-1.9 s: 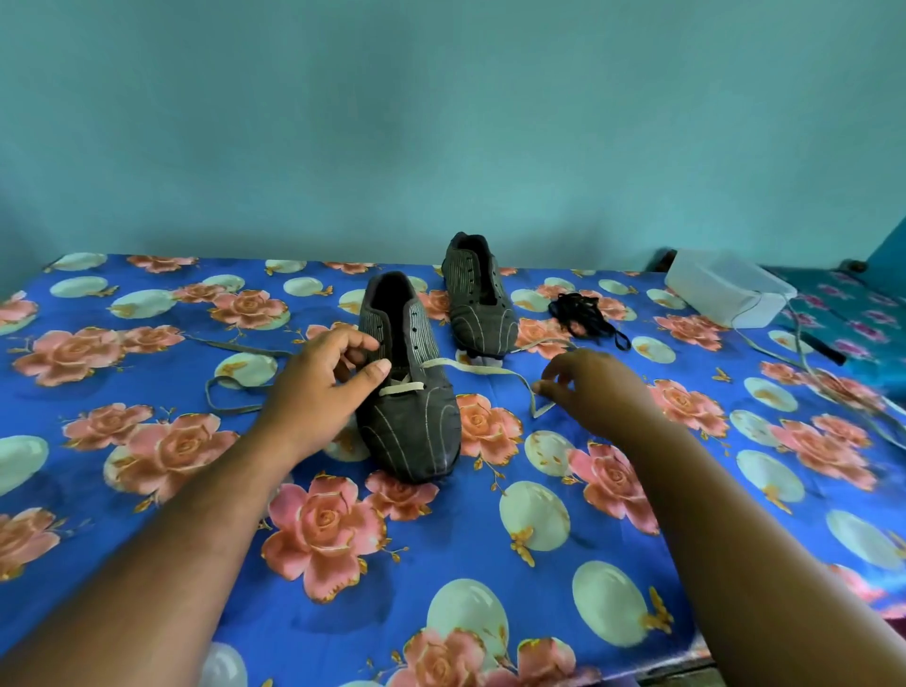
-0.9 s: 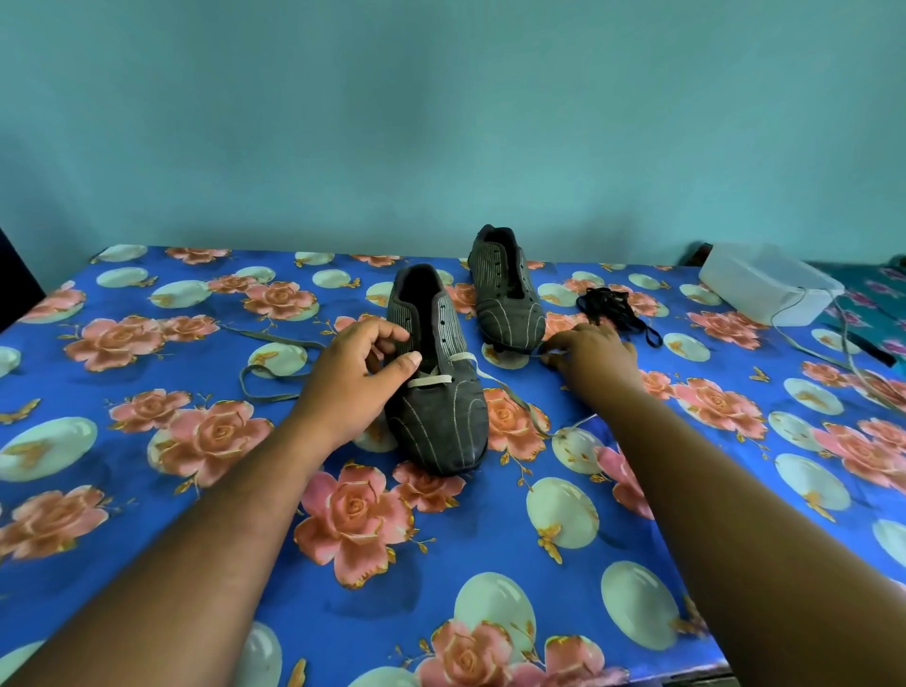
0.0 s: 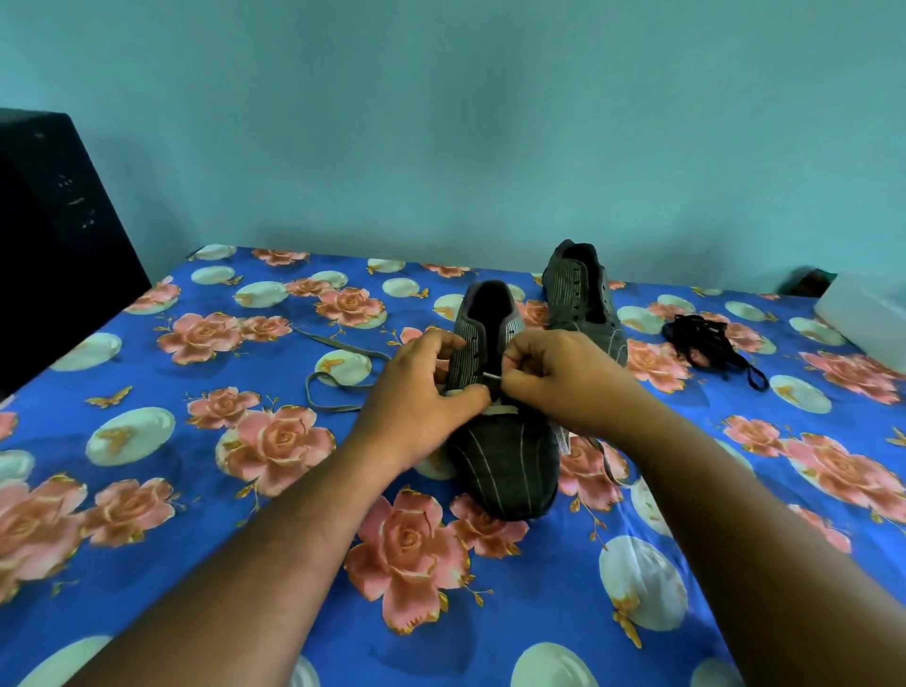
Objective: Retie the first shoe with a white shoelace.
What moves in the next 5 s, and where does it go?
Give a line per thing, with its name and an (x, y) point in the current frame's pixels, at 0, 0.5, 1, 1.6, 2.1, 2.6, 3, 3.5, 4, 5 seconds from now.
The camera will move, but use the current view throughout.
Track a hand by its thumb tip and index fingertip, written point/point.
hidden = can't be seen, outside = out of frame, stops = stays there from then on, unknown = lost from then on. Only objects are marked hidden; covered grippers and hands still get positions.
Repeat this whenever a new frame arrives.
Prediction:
white shoelace: (497, 404) (493, 408) (497, 412) (493, 412) (490, 390) stops
left hand: (489, 387)/(465, 342) (479, 388)/(474, 351) (489, 391)/(481, 354) (473, 381)/(477, 368) (444, 357)/(453, 361) (458, 349)/(454, 340) (451, 364)/(453, 365) (451, 353)/(442, 336) (463, 370)/(462, 371) (423, 336)/(416, 348)
right hand: (504, 377)/(512, 382) (504, 381)/(506, 389) (501, 385)/(506, 389) (490, 386)/(496, 390) (513, 372)/(498, 360) (528, 365)/(503, 325) (530, 361)/(508, 331) (522, 369)/(508, 330) (513, 377)/(506, 333) (515, 379)/(507, 333)

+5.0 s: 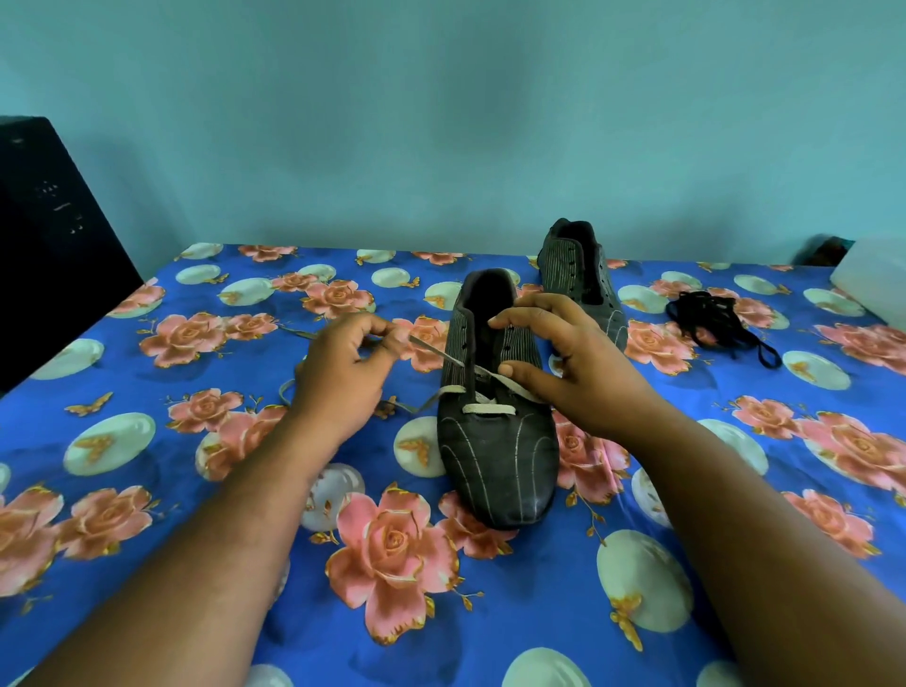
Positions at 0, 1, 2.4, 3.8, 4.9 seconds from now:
white shoelace: (481, 374) (486, 372) (467, 389) (480, 379) (445, 370)
left hand: (405, 326)/(400, 339) (424, 350)/(421, 354) (455, 357)/(453, 370) (452, 364)/(454, 374) (289, 358)/(300, 339)
right hand: (504, 367)/(494, 319) (509, 357)/(497, 319) (480, 369)/(476, 367) (495, 355)/(482, 355) (507, 362)/(486, 357)

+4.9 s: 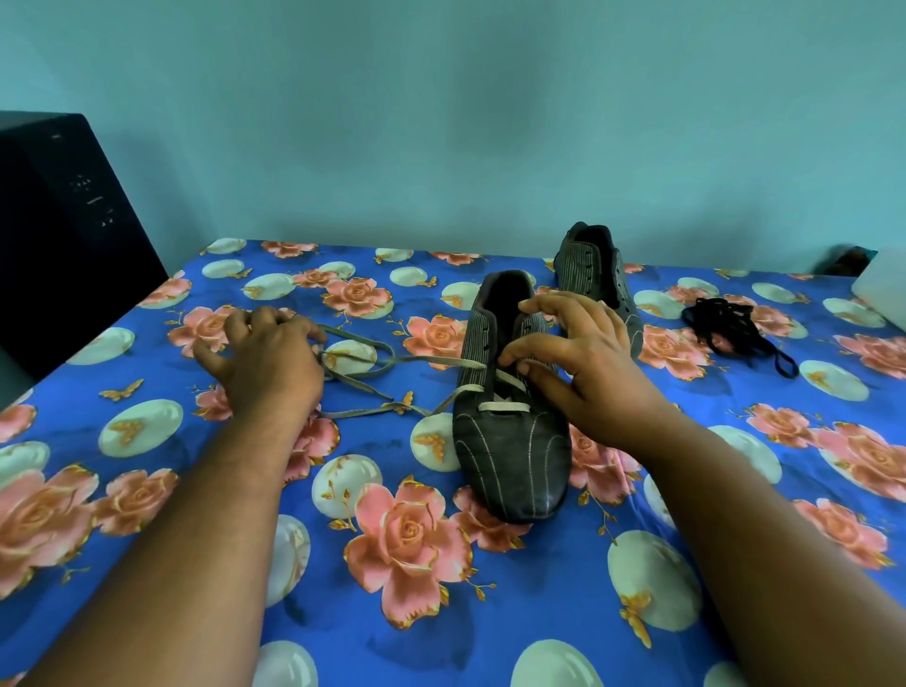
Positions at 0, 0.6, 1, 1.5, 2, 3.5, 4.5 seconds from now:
dark shoe with white stitching: (508, 407) (505, 417) (492, 427) (511, 401) stops
white shoelace: (460, 368) (471, 388) (470, 375) (511, 359) (529, 372) (511, 376) (508, 374)
left hand: (310, 352)/(321, 334) (466, 394)/(453, 399) (453, 325)/(467, 370) (493, 371)/(491, 376) (482, 361)/(483, 379) (471, 357)/(466, 371) (463, 325)/(451, 302)
right hand: (523, 362)/(503, 356) (491, 371)/(489, 352) (474, 371)/(487, 381) (564, 276)/(549, 317) (626, 318)/(635, 334) (558, 345)/(561, 373) (549, 325)/(544, 354)

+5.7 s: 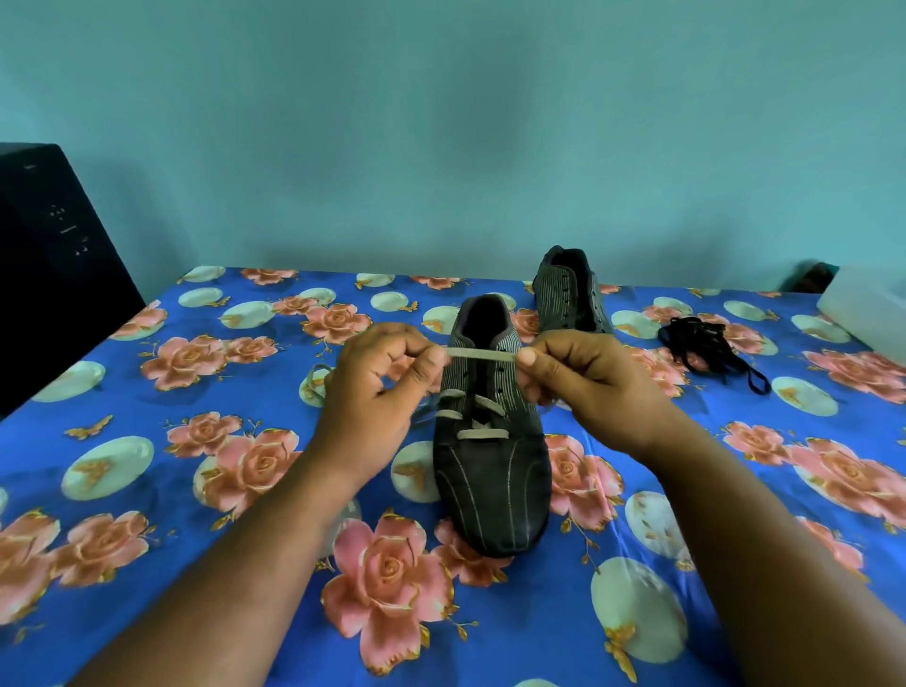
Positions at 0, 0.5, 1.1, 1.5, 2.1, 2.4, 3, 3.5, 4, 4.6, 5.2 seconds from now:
dark shoe with white stitching: (488, 425) (488, 425) (488, 425) (488, 425) (499, 427) (506, 428) (504, 430) (500, 430) (502, 430) (494, 426) (494, 427)
white shoelace: (481, 356) (496, 404) (496, 408) (491, 406) (497, 402) (504, 404) (501, 411) (504, 409) (521, 383) (497, 399) (499, 404)
left hand: (439, 350)/(443, 363) (510, 370)/(514, 338) (512, 372)/(517, 356) (503, 368)/(506, 363) (476, 373)/(474, 368) (485, 383)/(489, 377) (493, 384)/(497, 374) (499, 386)/(501, 379) (497, 406)/(502, 383) (474, 421)/(459, 360) (502, 461)/(470, 356)
right hand: (523, 352)/(521, 385) (513, 357)/(530, 394) (510, 370)/(511, 392) (507, 364)/(507, 387) (535, 371)/(506, 345) (541, 370)/(526, 352) (525, 370)/(511, 345) (515, 401)/(529, 395) (582, 331)/(594, 336) (548, 338)/(556, 338) (638, 306)/(642, 331)

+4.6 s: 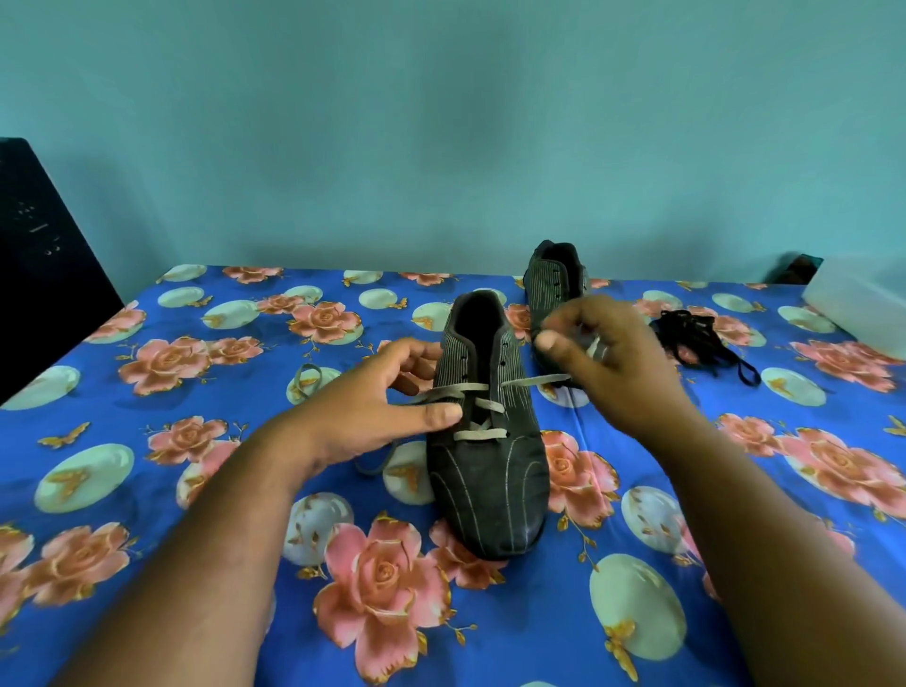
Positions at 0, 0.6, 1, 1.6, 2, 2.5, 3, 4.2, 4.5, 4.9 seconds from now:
left hand: (467, 420)/(451, 358) (496, 461)/(462, 353) (498, 460)/(462, 357) (502, 461)/(461, 356) (440, 397)/(440, 400) (455, 383)/(459, 372) (483, 389)/(484, 379) (481, 386)/(492, 377) (487, 382)/(492, 379) (490, 382)/(494, 386)
right hand: (541, 334)/(548, 334) (630, 300)/(634, 325) (510, 387)/(520, 377) (591, 318)/(604, 301) (520, 373)/(524, 374) (529, 359)/(531, 369) (514, 385)/(520, 390) (505, 370)/(545, 398) (509, 372)/(523, 402) (504, 389)/(516, 397)

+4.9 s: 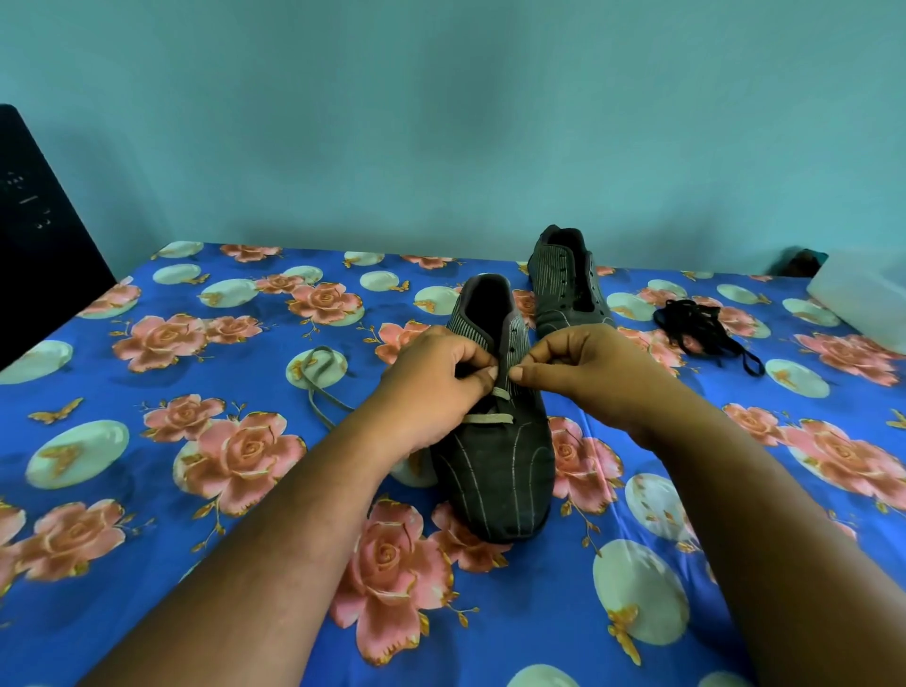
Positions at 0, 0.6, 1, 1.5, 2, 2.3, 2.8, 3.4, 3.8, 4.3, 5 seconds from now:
dark shoe with white stitching: (494, 415) (493, 413) (491, 412) (489, 411) (489, 409) (489, 409) (487, 410) (486, 410) (489, 409) (529, 429) (530, 438)
white shoelace: (497, 392) (496, 391) (488, 388) (488, 386) (484, 387) (482, 385) (507, 377) (510, 373) (506, 373) (515, 411) (508, 408)
left hand: (496, 366)/(500, 369) (493, 361)/(487, 384) (482, 363)/(460, 395) (475, 342)/(480, 317) (441, 354)/(436, 377) (426, 351)/(420, 376) (449, 341)/(451, 304) (455, 348)/(475, 305) (451, 346)/(466, 313) (486, 371)/(491, 339) (477, 382)/(477, 349)
right hand: (510, 373)/(522, 381) (516, 370)/(517, 372) (519, 365)/(520, 369) (528, 351)/(524, 361) (527, 356)/(530, 363) (532, 355)/(541, 367) (631, 320)/(644, 350) (631, 367)/(655, 375) (659, 342)/(666, 356) (537, 325)/(509, 315) (500, 370)/(489, 367)

